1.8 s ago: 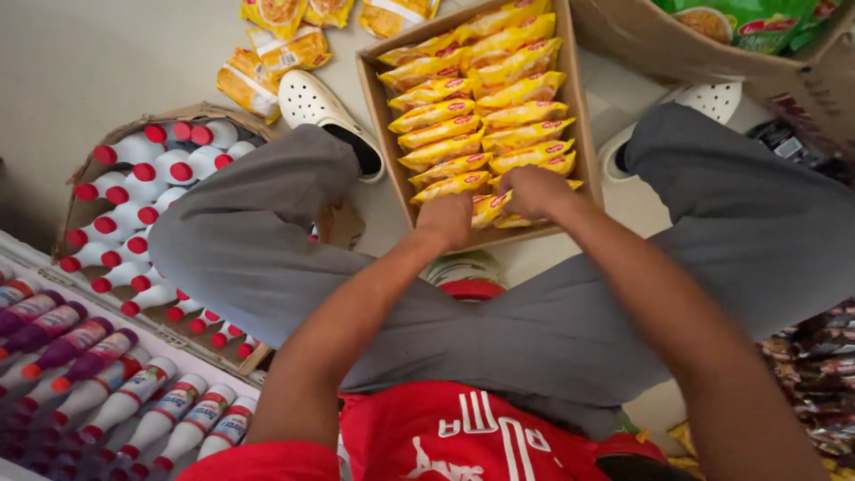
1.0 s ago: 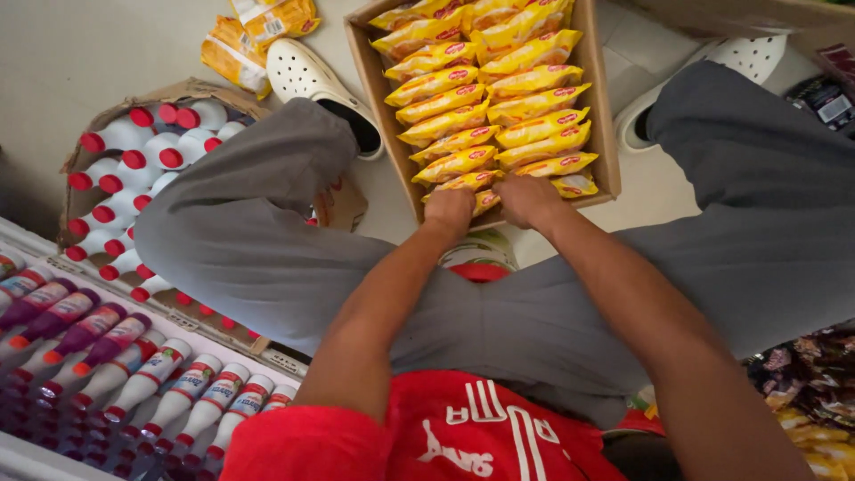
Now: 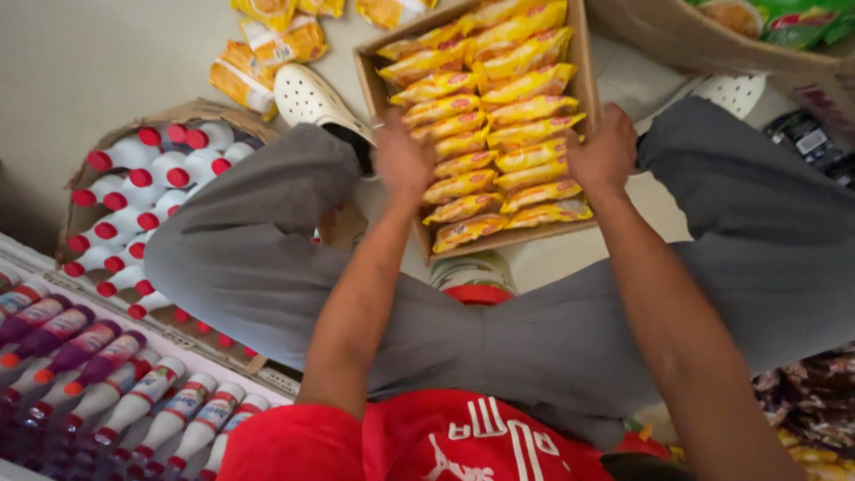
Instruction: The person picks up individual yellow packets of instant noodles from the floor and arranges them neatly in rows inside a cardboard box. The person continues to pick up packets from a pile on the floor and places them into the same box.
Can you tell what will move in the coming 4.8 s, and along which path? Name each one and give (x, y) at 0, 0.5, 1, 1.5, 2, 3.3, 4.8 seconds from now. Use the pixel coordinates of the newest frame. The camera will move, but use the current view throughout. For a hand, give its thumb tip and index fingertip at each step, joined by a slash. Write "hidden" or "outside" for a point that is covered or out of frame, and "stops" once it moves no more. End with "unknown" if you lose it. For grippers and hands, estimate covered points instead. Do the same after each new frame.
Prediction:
cardboard box of yellow noodle packets: (484, 131) (476, 120) (470, 106) (492, 119) stops
yellow noodle packet: (395, 9) (395, 9) (395, 9) (395, 9) outside outside (552, 116)
left hand: (431, 137)/(399, 113) (397, 167)/(386, 159) (388, 157)/(380, 147) (331, 45)/(311, 47) (354, 7)/(338, 7) outside (474, 60)/(476, 62)
right hand: (569, 134)/(606, 104) (582, 160)/(589, 152) (576, 145)/(589, 130) (457, 62)/(466, 45) outside outside (589, 133)/(581, 93)

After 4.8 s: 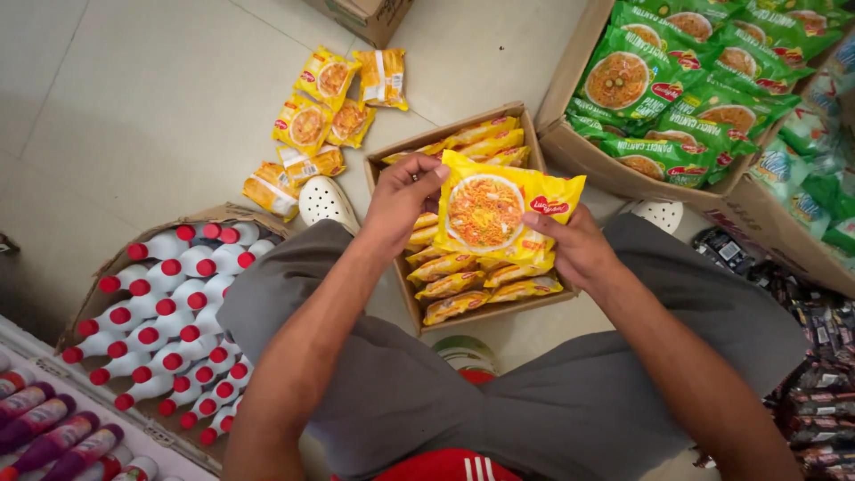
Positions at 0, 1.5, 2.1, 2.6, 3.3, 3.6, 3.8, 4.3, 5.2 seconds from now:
yellow noodle packet: (505, 210) (478, 223) (475, 229) (454, 254) (466, 281) (474, 295) (476, 292) (477, 298) (467, 307)
left hand: (443, 171)/(445, 173) (458, 241)/(449, 213) (452, 254)/(439, 213) (439, 277)/(428, 249) (447, 300)/(449, 272) (455, 304)/(463, 291) (465, 301)/(471, 286) (466, 305)/(465, 304) (447, 281)/(449, 273)
right hand: (528, 219)/(521, 192) (543, 232)/(540, 222) (535, 229)/(537, 225) (472, 297)/(470, 280) (472, 296)/(456, 261) (472, 288)/(459, 258) (475, 271)/(461, 257) (473, 287)/(461, 256) (464, 298)/(470, 279)

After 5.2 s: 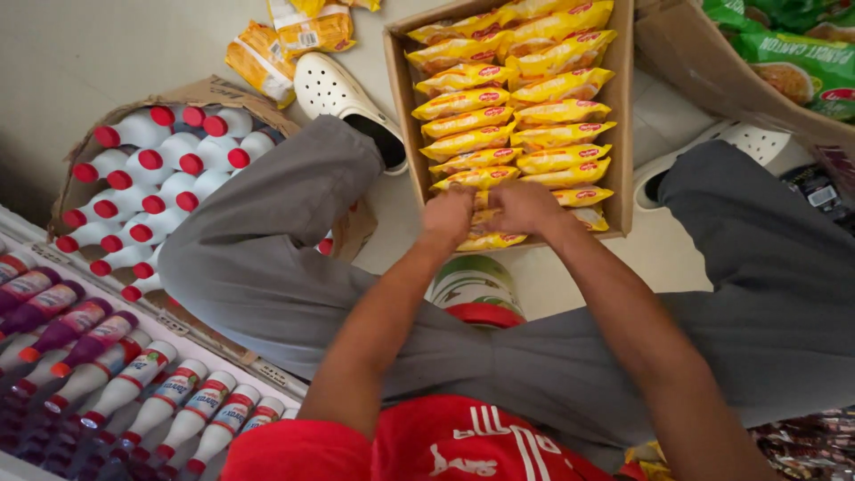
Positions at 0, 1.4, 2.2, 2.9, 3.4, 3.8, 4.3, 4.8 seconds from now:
left hand: (467, 204)/(470, 193) (464, 201)/(464, 199) (476, 217)/(474, 217) (477, 219)/(476, 219) (485, 231)/(484, 226) (484, 229)/(482, 229) (475, 222)/(477, 220) (477, 224)/(478, 224)
right hand: (486, 230)/(495, 208) (490, 254)/(483, 233) (490, 250)/(491, 243) (489, 243)/(492, 229) (534, 226)/(537, 226) (550, 214)/(552, 215) (494, 240)/(504, 227) (501, 230)/(505, 227)

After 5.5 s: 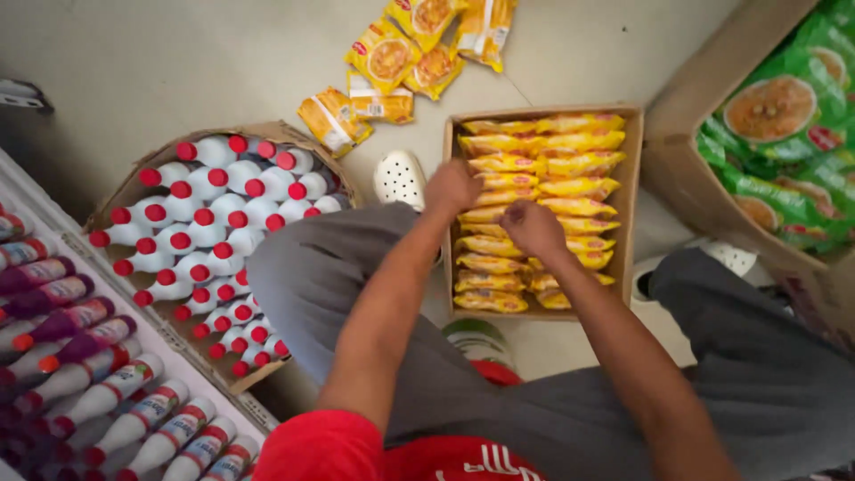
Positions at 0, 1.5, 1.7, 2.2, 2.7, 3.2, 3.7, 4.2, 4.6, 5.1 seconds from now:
yellow noodle packet: (485, 28) outside (471, 14) (533, 26) (653, 180) (654, 262) (615, 237) (609, 244) (603, 254) (587, 252)
left hand: (485, 181)/(476, 167) (461, 59)/outside (451, 40)/(447, 12) (524, 22)/(522, 9) (619, 106)/(611, 109) (605, 240)/(602, 208) (557, 194)/(559, 181) (552, 190)/(554, 194) (546, 185)/(555, 185) (541, 187)/(551, 188)
right hand: (496, 219)/(510, 217) (474, 34)/(480, 16) (476, 34)/(485, 22) (565, 19)/(567, 16) (679, 171)/(669, 137) (664, 248)/(647, 217) (657, 234)/(647, 221) (657, 229)/(647, 221) (671, 235)/(662, 215) (641, 234)/(641, 232)

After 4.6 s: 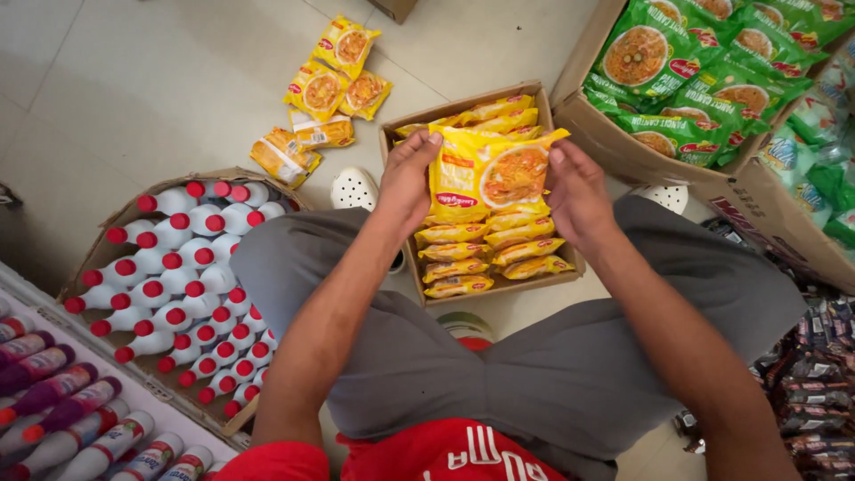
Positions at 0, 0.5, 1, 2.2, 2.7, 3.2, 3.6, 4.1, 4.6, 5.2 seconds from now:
yellow noodle packet: (492, 174) (484, 180) (481, 177) (474, 161) (487, 160) (525, 141) (528, 154) (486, 153) (372, 158) (370, 171)
left hand: (439, 137)/(448, 136) (437, 139)/(447, 140) (432, 139)/(438, 142) (410, 127)/(422, 128) (426, 128)/(438, 125) (466, 166)/(467, 160) (466, 162)/(449, 118) (466, 196)/(458, 146) (388, 176)/(359, 172) (386, 193)/(363, 186)
right hand: (557, 153)/(546, 140) (542, 166)/(541, 164) (538, 173)/(542, 164) (527, 193)/(523, 193) (544, 173)/(519, 158) (553, 171)/(544, 156) (536, 190)/(541, 162) (493, 184)/(492, 148) (396, 184)/(391, 179) (396, 181)/(385, 164)

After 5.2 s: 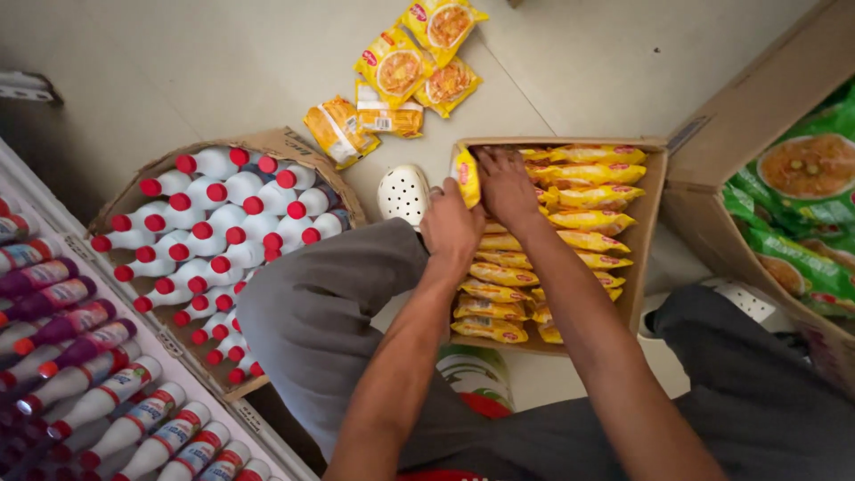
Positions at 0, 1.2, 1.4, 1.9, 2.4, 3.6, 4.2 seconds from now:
yellow noodle packet: (466, 176) (451, 168) (448, 166) (448, 167) (450, 164) (507, 159) (504, 165)
left hand: (476, 207)/(453, 191) (451, 188)/(423, 179) (446, 188)/(423, 184) (445, 188)/(423, 191) (444, 177)/(438, 163) (476, 162)/(487, 149) (475, 148)/(483, 136)
right hand: (482, 185)/(475, 159) (461, 189)/(464, 173) (461, 193)/(462, 179) (457, 198)/(455, 183) (469, 193)/(468, 181) (511, 166)/(509, 155) (529, 165)/(528, 150)

